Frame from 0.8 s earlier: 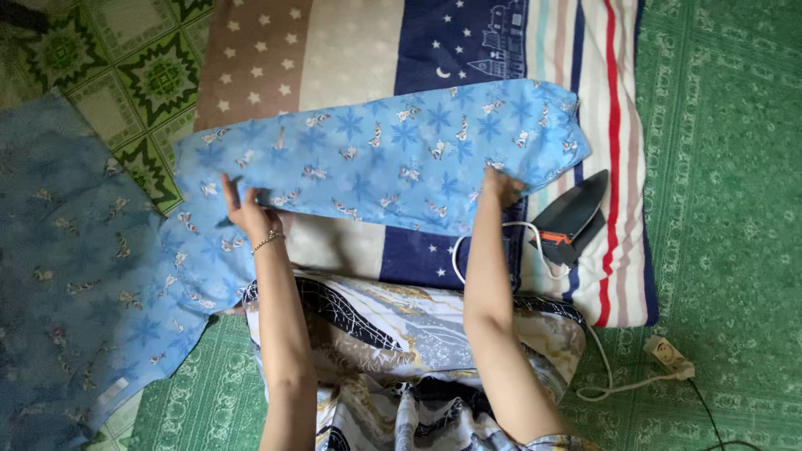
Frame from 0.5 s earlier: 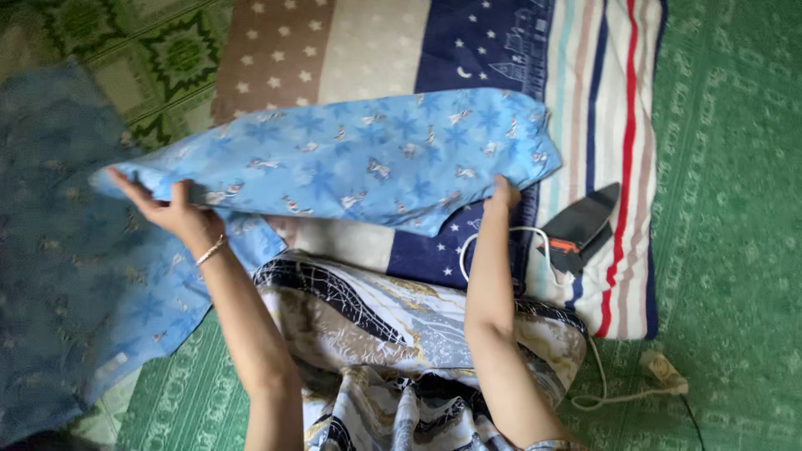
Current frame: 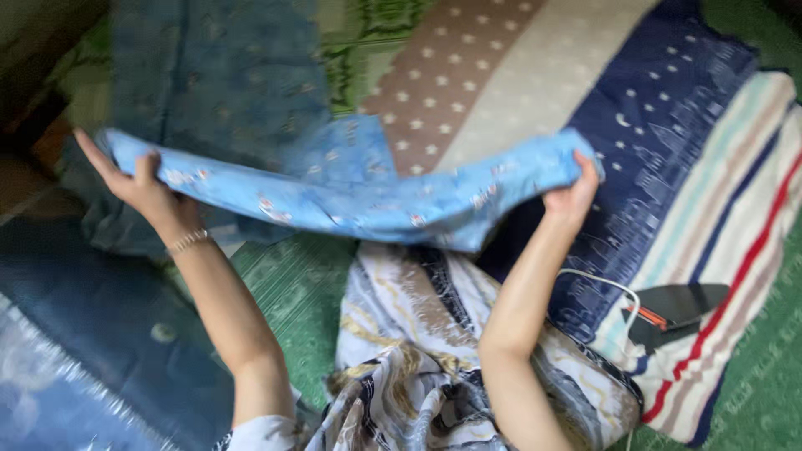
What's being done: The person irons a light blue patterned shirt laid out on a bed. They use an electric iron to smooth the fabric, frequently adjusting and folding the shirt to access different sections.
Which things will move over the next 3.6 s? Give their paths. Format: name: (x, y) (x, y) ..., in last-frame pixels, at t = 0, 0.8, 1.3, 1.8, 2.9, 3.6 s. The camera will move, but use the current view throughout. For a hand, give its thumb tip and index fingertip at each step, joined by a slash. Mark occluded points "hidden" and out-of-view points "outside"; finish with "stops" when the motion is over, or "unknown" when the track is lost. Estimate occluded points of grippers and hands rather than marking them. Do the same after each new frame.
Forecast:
light blue patterned pajama pants: (351, 207) (271, 171) (272, 156) (276, 154) (187, 197) (187, 197)
left hand: (154, 161)/(76, 132) (167, 245)/(134, 256) (237, 195)/(206, 182) (355, 197)/(364, 170) (10, 411)/(145, 327) outside/(165, 317)
right hand: (581, 154)/(572, 136) (449, 130)/(451, 125) (449, 87)/(435, 92) (456, 62)/(456, 53) (448, 133)/(406, 159) (487, 167)/(547, 115)

